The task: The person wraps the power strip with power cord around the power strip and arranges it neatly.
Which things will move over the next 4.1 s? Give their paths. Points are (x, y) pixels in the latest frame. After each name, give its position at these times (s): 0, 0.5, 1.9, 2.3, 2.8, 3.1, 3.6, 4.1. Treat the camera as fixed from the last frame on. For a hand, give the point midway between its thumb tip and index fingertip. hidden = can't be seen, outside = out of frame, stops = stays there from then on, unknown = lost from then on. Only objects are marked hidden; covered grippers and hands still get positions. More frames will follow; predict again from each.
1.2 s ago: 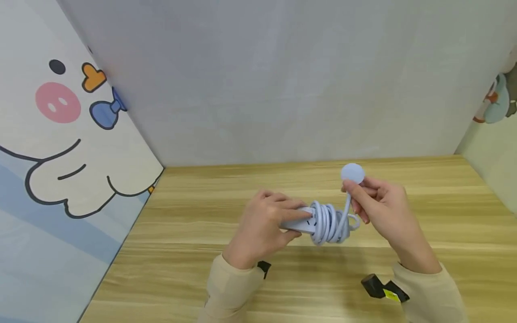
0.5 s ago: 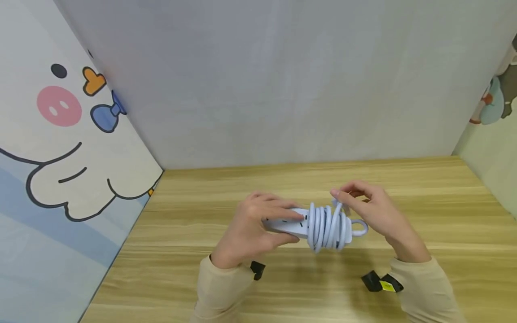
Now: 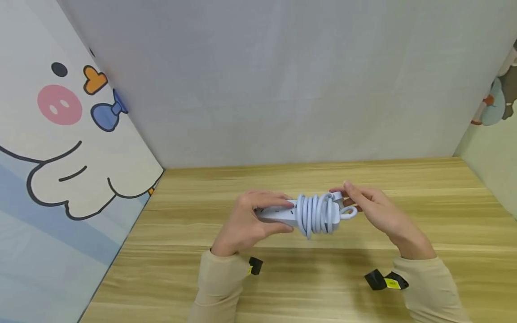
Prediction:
pale blue power strip with cord: (302, 214) (298, 213) (289, 206) (293, 208) (295, 219) (294, 216) (291, 207) (284, 208)
left hand: (289, 215) (284, 213) (276, 208) (280, 209) (283, 216) (281, 214) (277, 206) (269, 209)
right hand: (329, 187) (331, 188) (326, 199) (324, 208) (316, 218) (315, 214) (323, 206) (324, 203)

